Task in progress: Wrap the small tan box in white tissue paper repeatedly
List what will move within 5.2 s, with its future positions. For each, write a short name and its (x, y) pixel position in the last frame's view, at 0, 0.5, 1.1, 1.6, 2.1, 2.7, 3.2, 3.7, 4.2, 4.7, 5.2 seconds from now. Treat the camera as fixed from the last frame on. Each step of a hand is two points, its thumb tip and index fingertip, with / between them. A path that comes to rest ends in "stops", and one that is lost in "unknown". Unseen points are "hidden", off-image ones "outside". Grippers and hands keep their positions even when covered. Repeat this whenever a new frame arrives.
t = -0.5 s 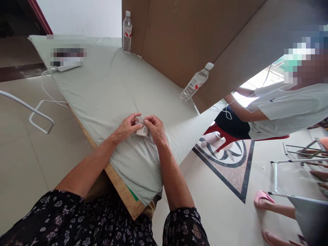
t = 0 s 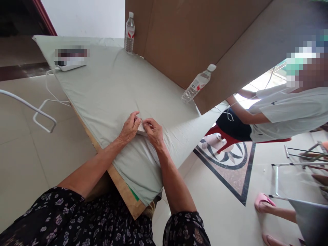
left hand: (139, 119)/(139, 113) (137, 119)/(137, 112) (137, 119)/(138, 114) (134, 115)/(136, 112) (134, 115)/(135, 112) (134, 118)/(135, 113) (135, 121)/(136, 113) stops
right hand: (144, 123)/(141, 123) (143, 131)/(137, 126) (141, 133)/(136, 123) (168, 144)/(170, 140) (162, 171)/(160, 168) (182, 160)/(183, 157) (137, 132)/(137, 120) (137, 132)/(136, 125) (140, 132)/(140, 126) (145, 127)/(143, 126) (142, 127)/(140, 126)

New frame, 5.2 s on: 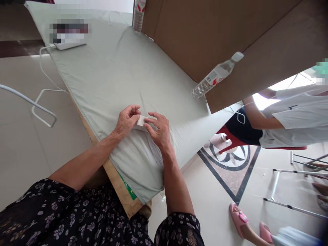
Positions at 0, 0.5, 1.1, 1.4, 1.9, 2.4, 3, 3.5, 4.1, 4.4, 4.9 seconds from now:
small tan box: (142, 122) (143, 123) (145, 121) (148, 122) (144, 126) (144, 128) (148, 127) (149, 123) stops
white tissue paper: (142, 122) (142, 121) (147, 117) (151, 116) (150, 119) (148, 119) (152, 116) (153, 110) (153, 113) (152, 115) (150, 120)
left hand: (138, 116)/(140, 108) (141, 119)/(142, 109) (146, 126)/(147, 104) (147, 128)/(149, 105) (149, 123)/(150, 114) (144, 122)/(149, 109) (147, 122)/(142, 114) (129, 109)/(128, 111) (145, 117)/(152, 107) (142, 108)/(141, 113) (139, 135)/(145, 114)
right hand: (145, 122)/(143, 120) (147, 117)/(144, 118) (155, 104)/(154, 106) (161, 94)/(160, 99) (175, 88)/(170, 91) (155, 114)/(153, 115) (165, 114)/(164, 117) (172, 113)/(172, 113) (155, 119)/(161, 111) (154, 134)/(150, 126) (154, 129)/(155, 118)

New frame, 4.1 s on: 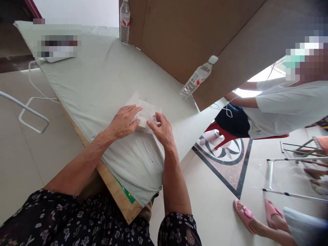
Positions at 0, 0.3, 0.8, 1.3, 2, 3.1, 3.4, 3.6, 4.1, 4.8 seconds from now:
small tan box: (142, 124) (142, 124) (142, 124) (170, 121) (173, 123) (173, 123) (173, 123) (171, 123) (137, 122) (137, 123)
white tissue paper: (144, 115) (144, 117) (141, 122) (138, 120) stops
left hand: (137, 120)/(143, 110) (134, 111)/(134, 116) (134, 138)/(137, 117) (134, 137)/(135, 115) (128, 137)/(131, 116) (131, 127)/(132, 115) (132, 134)/(133, 117) (132, 135)/(133, 116) (132, 135)/(133, 115) (127, 127)/(129, 111)
right hand: (147, 121)/(152, 113) (146, 134)/(143, 127) (147, 131)/(147, 120) (168, 125)/(172, 116) (140, 128)/(145, 118) (140, 129)/(145, 119) (167, 121)/(176, 112) (167, 124)/(174, 119) (133, 127)/(136, 118) (135, 146)/(134, 134)

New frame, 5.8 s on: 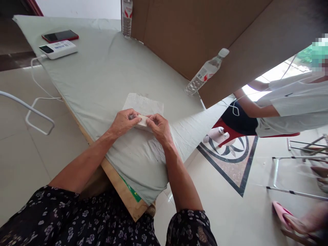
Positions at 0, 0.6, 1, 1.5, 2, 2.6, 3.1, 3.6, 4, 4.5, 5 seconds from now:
small tan box: (143, 121) (144, 125) hidden hidden hidden hidden hidden (147, 126) stops
white tissue paper: (143, 112) (146, 117) (147, 116) (144, 114) (145, 114) (152, 113) (153, 120) (152, 118) (149, 116) stops
left hand: (142, 119)/(136, 120) (142, 119)/(137, 121) (135, 121)/(135, 116) (124, 117)/(120, 112) (128, 120)/(122, 123) (135, 124)/(141, 127) (139, 125)/(142, 121) (142, 127)/(144, 122) (144, 126)/(145, 124) (143, 126)/(143, 114) (143, 127)/(146, 113)
right hand: (147, 119)/(148, 122) (155, 119)/(153, 119) (140, 128)/(136, 125) (136, 126)/(135, 125) (136, 126)/(135, 126) (139, 128)/(139, 116) (164, 135)/(169, 129) (156, 124)/(166, 114) (147, 121)/(155, 109) (148, 129)/(143, 112) (153, 123)/(149, 111)

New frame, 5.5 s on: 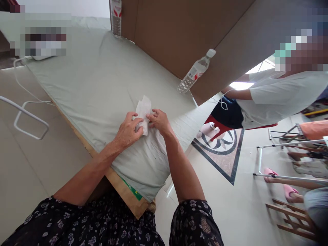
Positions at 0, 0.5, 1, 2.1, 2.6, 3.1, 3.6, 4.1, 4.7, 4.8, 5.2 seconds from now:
white tissue paper: (143, 115) (144, 114) (144, 114) (142, 127) (141, 126) (143, 124) (141, 125) (142, 128) (142, 124) stops
left hand: (140, 127)/(143, 120) (140, 127)/(145, 121) (140, 126)/(145, 120) (144, 131)/(138, 123) (144, 129)/(141, 113) (144, 129)/(141, 110) (143, 123)/(140, 111) (144, 121)/(140, 122) (143, 126)/(141, 113) (142, 126)/(139, 112) (141, 125)/(138, 123)
right hand: (145, 114)/(149, 110) (142, 113)/(144, 114) (141, 114)/(141, 113) (142, 132)/(139, 121) (143, 125)/(142, 128) (143, 129)/(145, 122) (136, 138)/(140, 125) (135, 138)/(139, 126) (136, 134)/(144, 123) stops

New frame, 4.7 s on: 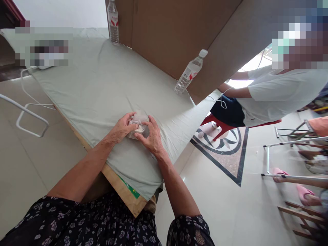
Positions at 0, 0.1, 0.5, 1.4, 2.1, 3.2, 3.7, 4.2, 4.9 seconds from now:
left hand: (140, 126)/(138, 114) (139, 126)/(136, 113) (138, 125)/(136, 123) (139, 127)/(137, 126) (137, 123)/(134, 111) (137, 125)/(134, 110) (137, 125)/(135, 111) (136, 123)/(135, 112) (134, 121)/(133, 113)
right hand: (134, 134)/(141, 123) (134, 135)/(141, 123) (134, 135)/(141, 123) (143, 119)/(148, 114) (135, 132)/(141, 115) (139, 123)/(143, 114) (138, 114)/(139, 118) (138, 116)/(139, 117) (137, 127)/(134, 124)

